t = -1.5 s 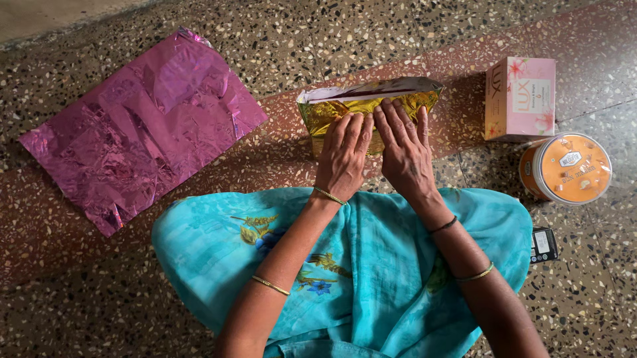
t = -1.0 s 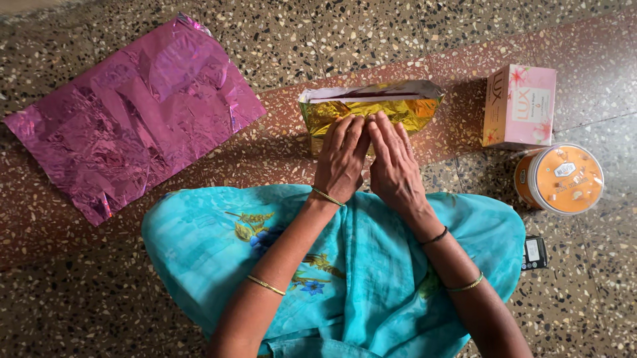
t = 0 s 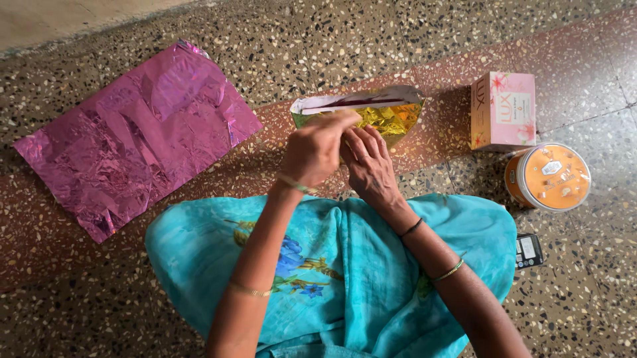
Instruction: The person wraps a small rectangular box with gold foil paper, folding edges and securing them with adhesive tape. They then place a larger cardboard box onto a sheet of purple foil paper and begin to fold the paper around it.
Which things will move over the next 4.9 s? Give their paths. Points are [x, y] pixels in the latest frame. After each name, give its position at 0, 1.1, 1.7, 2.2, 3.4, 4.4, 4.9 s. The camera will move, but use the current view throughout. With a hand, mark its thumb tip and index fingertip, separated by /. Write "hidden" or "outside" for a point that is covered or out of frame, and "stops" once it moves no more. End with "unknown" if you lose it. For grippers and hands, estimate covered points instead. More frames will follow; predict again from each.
box wrapped in gold foil: [360, 115] [360, 123] [366, 118] [368, 115] [375, 109] [373, 114] [367, 110]
left hand: [341, 129]/[357, 114] [289, 113]/[268, 86] [306, 112]/[301, 97] [319, 119]/[287, 96] [337, 131]/[334, 108] [329, 138]/[358, 114] [330, 139]/[356, 114]
right hand: [352, 161]/[340, 138] [353, 157]/[338, 129] [357, 155]/[344, 127] [360, 155]/[348, 123] [352, 153]/[346, 124] [419, 105]/[427, 101] [418, 105]/[420, 105]

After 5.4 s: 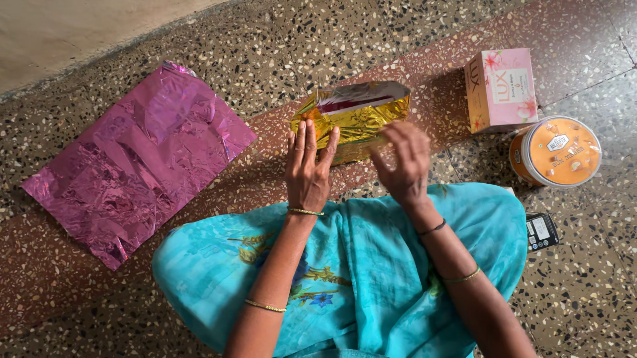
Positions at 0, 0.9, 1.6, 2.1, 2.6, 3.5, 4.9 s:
box wrapped in gold foil: [351, 121] [351, 122] [345, 119] [343, 119] [345, 123] [355, 133] [349, 142]
left hand: [314, 155]/[336, 126] [316, 152]/[334, 125] [314, 155]/[335, 125] [314, 153]/[335, 124] [336, 154]/[334, 126] [317, 139]/[322, 132] [311, 137]/[320, 135]
right hand: [367, 147]/[382, 127] [381, 121]/[418, 103] [381, 107]/[392, 116] [357, 144]/[368, 118] [379, 115]/[384, 110] [389, 124]/[387, 102] [389, 131]/[384, 124]

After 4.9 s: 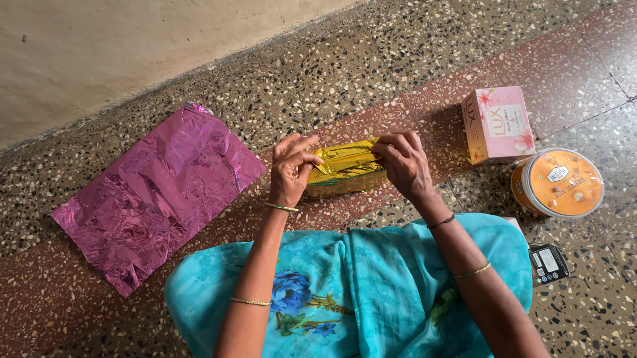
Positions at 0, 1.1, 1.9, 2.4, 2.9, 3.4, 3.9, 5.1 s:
left hand: [311, 161]/[319, 160] [319, 165]/[322, 161] [330, 178]/[325, 157] [328, 176]/[325, 163] [328, 171]/[357, 148] [329, 171]/[351, 143] [329, 170]/[347, 148] [327, 171]/[353, 154]
right hand: [381, 153]/[375, 147] [376, 157]/[373, 151] [379, 149]/[378, 146] [384, 165]/[374, 150] [383, 173]/[371, 154] [383, 168]/[373, 151] [383, 168]/[372, 151] [425, 172]/[425, 161]

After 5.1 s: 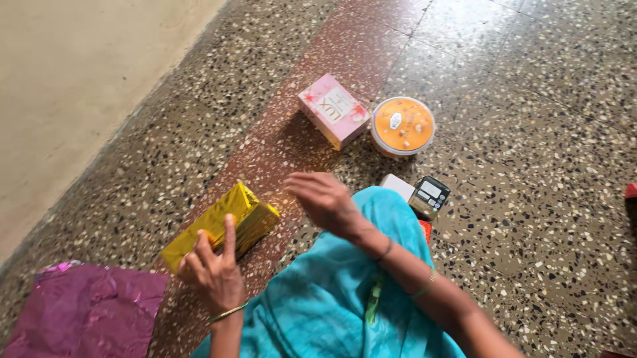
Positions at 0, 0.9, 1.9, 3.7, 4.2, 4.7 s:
box wrapped in gold foil: [221, 229] [215, 228] [208, 232] hidden [152, 298] [220, 290]
round orange plastic tub: [402, 127] [402, 127] [391, 126] hidden hidden [423, 220]
left hand: [215, 249]/[229, 218] [212, 246]/[229, 217] [215, 250]/[228, 220] [190, 266]/[185, 236] [166, 342]/[165, 306] [216, 328]/[230, 293]
right hand: [298, 197]/[289, 190] [411, 158]/[412, 152] [379, 147]/[383, 138] unknown

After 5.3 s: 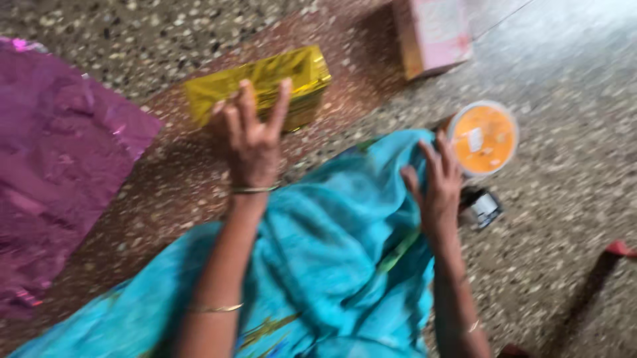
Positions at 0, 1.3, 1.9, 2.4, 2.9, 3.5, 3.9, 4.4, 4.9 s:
left hand: [254, 108]/[282, 76] [250, 124]/[286, 88] [257, 124]/[290, 90] [258, 125]/[291, 89] [255, 126]/[291, 89] [259, 125]/[293, 88] stops
right hand: [406, 166]/[425, 141] [501, 138]/[503, 129] [485, 124]/[487, 115] [483, 124]/[485, 111] [483, 124]/[483, 112] [495, 120]/[496, 116] [487, 122]/[490, 119] [481, 124]/[483, 118] [482, 125]/[484, 118]

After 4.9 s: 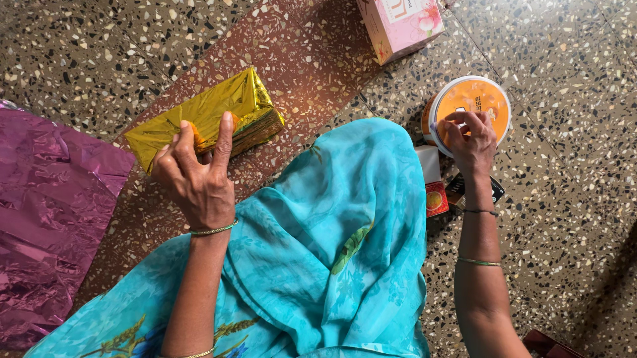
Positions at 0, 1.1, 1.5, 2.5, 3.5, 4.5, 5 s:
right hand: [450, 125]/[452, 118] [470, 133]/[473, 129] [520, 142]/[518, 134] [490, 144]/[493, 139] [485, 143]/[492, 143] [492, 144]/[493, 143] [499, 141]/[500, 136]

